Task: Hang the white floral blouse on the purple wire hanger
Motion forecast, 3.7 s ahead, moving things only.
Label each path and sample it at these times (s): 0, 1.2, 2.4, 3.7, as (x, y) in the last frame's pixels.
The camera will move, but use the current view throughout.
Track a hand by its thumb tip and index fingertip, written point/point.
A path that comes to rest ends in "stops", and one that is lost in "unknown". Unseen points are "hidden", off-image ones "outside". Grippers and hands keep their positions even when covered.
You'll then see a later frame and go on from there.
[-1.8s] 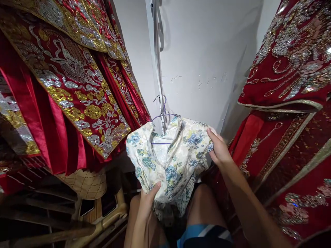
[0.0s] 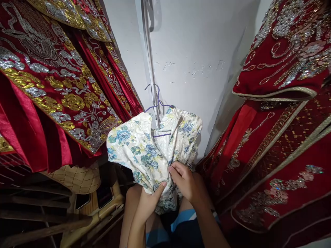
white floral blouse: (157, 155) (159, 151) (166, 145) (172, 164)
left hand: (167, 182)/(161, 169) (167, 167)/(167, 172) (137, 151)/(137, 154) (159, 180)/(152, 186)
right hand: (169, 166)/(172, 176) (167, 116)/(167, 119) (178, 152)/(178, 158) (175, 128)/(174, 127)

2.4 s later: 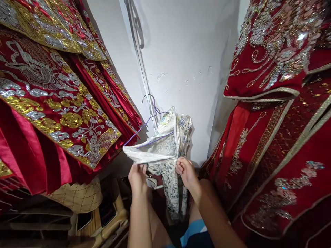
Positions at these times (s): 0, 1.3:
white floral blouse: (167, 152) (173, 171)
left hand: (138, 160)/(137, 164) (161, 189)/(155, 196)
right hand: (178, 158)/(179, 164) (173, 134)/(172, 133)

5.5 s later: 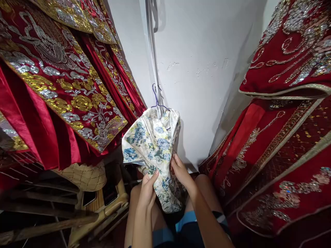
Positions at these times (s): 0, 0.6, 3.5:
white floral blouse: (157, 152) (159, 152) (172, 170)
left hand: (159, 170)/(160, 164) (152, 171)/(143, 167) (155, 176)/(146, 185)
right hand: (171, 157)/(170, 163) (173, 167)/(174, 175) (179, 137)/(174, 134)

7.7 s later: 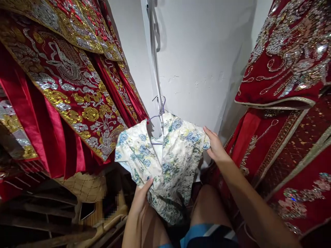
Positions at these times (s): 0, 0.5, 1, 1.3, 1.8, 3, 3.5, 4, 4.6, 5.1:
white floral blouse: (165, 162) (159, 161) (160, 158) (164, 153) (163, 155) (162, 147) (180, 174) (184, 203) (170, 171) (164, 166)
left hand: (152, 176)/(147, 168) (163, 185)/(158, 175) (161, 185)/(146, 178) (174, 181)/(176, 179) (171, 185)/(173, 186) unknown
right hand: (203, 127)/(200, 131) (171, 168)/(173, 178) (173, 179)/(176, 190) (179, 175)/(179, 185) (173, 164)/(173, 169) (169, 157)/(171, 164) (192, 179)/(200, 189) (181, 177)/(175, 184) (175, 133)/(172, 132) (178, 137)/(182, 141)

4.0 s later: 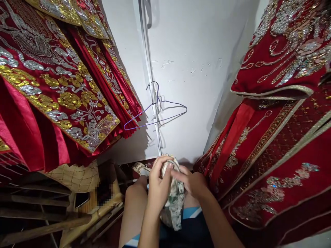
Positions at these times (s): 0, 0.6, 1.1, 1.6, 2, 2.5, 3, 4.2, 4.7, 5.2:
white floral blouse: (173, 193) (161, 162) (156, 158) (162, 160) (161, 159) (170, 151) (166, 151) hidden (156, 156) (151, 152)
purple wire hanger: (156, 112) (156, 112) (156, 112) (156, 112) (170, 113) (161, 108) (159, 107) hidden (154, 112) (154, 112)
left hand: (172, 164)/(174, 160) (149, 174)/(134, 181) (119, 146)/(121, 144) (126, 134)/(122, 144) (138, 121)/(140, 118) (129, 118)/(126, 113) (124, 129)/(122, 126) unknown
right hand: (171, 168)/(166, 175) (167, 124)/(165, 124) (171, 129)/(175, 133) (176, 134)/(181, 138) (177, 137)/(175, 127) (191, 117)/(191, 120) (202, 114)/(192, 118) (195, 167)/(180, 174) (175, 171)/(174, 175) (167, 167)/(168, 176)

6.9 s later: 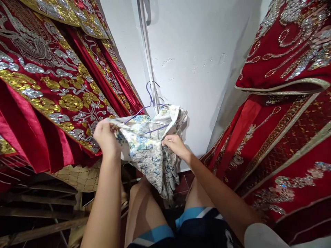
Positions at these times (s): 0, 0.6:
white floral blouse: (153, 146) (166, 161)
left hand: (108, 120)/(111, 123) (136, 163)/(138, 166)
right hand: (163, 142)/(164, 146) (179, 166)/(189, 171)

